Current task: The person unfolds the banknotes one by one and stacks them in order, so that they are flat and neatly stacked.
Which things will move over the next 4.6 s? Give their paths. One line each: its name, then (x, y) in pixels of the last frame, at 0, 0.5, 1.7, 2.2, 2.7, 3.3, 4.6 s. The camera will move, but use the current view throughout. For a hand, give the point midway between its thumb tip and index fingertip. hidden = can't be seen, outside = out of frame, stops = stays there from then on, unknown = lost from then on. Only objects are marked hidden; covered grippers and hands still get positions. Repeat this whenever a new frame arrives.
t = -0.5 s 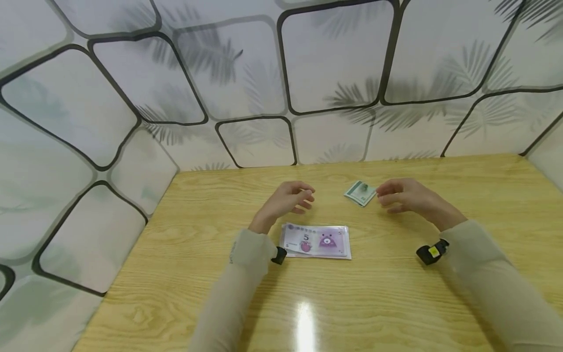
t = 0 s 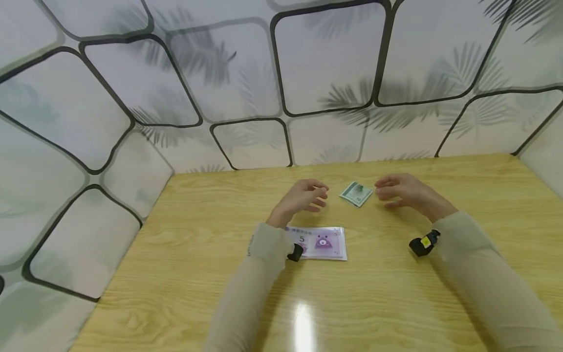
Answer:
green banknote: (356, 194) (356, 194) (356, 198) (356, 200) (359, 186) (353, 187) (337, 192)
left hand: (326, 190) (335, 189) (347, 193) (350, 187) (336, 177) (326, 178) (310, 186)
right hand: (375, 189) (372, 184) (369, 186) (363, 189) (366, 190) (370, 183) (363, 186)

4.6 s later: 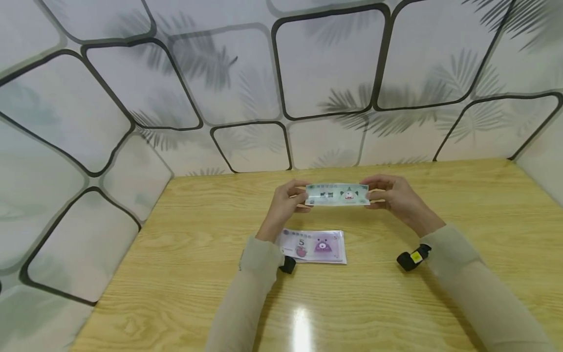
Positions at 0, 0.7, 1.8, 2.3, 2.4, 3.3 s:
green banknote: (337, 195) (331, 198) (323, 211) (320, 220) (320, 221) (311, 238)
left hand: (309, 189) (302, 190) (293, 201) (291, 210) (290, 210) (284, 229)
right hand: (362, 189) (358, 192) (348, 206) (347, 217) (345, 218) (339, 230)

